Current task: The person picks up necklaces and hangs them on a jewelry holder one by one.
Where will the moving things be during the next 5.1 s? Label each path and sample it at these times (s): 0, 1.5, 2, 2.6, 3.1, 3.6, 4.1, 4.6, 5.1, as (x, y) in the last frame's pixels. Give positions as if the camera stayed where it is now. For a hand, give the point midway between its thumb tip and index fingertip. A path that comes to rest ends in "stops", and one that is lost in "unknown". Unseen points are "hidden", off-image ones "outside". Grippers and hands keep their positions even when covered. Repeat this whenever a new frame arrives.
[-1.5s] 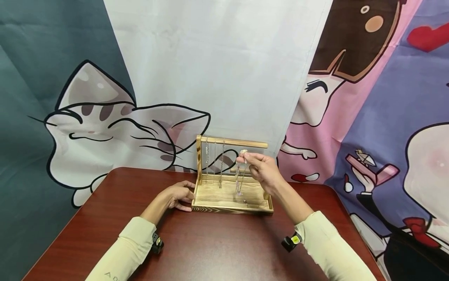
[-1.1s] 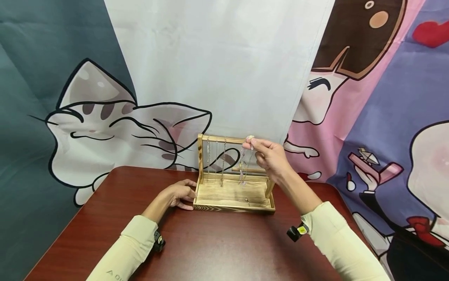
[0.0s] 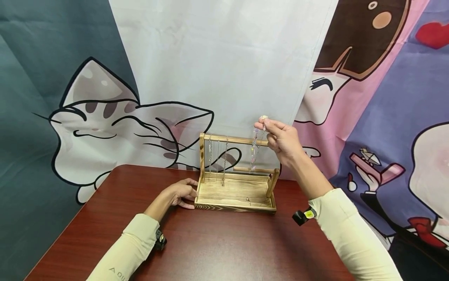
silver chain with white ornament: (256, 144) (274, 147) (268, 152) (257, 155) (249, 156) (239, 158) (232, 158) stops
right hand: (262, 120) (280, 126) (271, 132) (261, 136) (251, 138) (241, 141) (234, 143) (233, 147) (239, 149)

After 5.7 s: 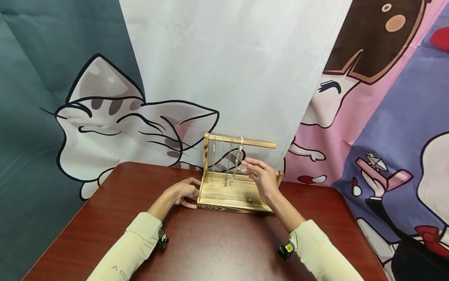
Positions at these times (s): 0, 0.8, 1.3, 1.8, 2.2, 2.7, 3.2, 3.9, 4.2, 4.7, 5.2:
thin gold chain necklace: (250, 201) (250, 201) (250, 201) (250, 201) (250, 201) (251, 201) (244, 192) (238, 189) stops
right hand: (247, 161) (250, 188) (252, 210) (252, 215) (258, 215) (249, 215) (234, 204) (237, 194) (244, 192) (241, 190) (241, 189)

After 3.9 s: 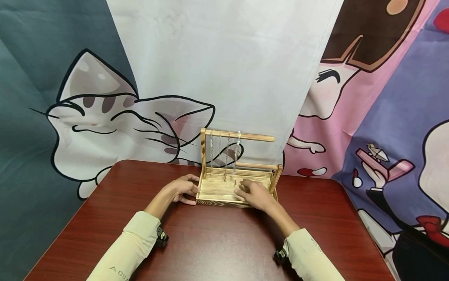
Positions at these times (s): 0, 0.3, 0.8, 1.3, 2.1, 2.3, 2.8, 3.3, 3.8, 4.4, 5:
thin gold chain necklace: (237, 185) (238, 185) (238, 185) (237, 185) (238, 183) (238, 183) (238, 184) (238, 185) (239, 185) (240, 183) (249, 181)
right hand: (236, 189) (243, 188) (241, 185) (240, 184) (243, 183) (243, 185) (244, 184) (242, 189) (242, 186) (244, 176) (248, 170)

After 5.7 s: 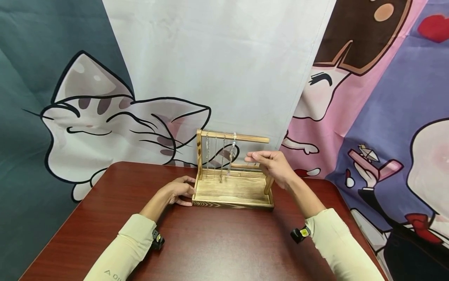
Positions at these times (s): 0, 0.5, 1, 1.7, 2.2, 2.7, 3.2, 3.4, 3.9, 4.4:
thin gold chain necklace: (253, 171) (258, 162) (262, 156) (268, 146) (268, 147) (267, 148) (260, 149) (258, 149) (249, 150) (243, 152)
right hand: (249, 156) (253, 144) (258, 132) (269, 124) (268, 126) (264, 127) (259, 128) (256, 130) (247, 132) (239, 137)

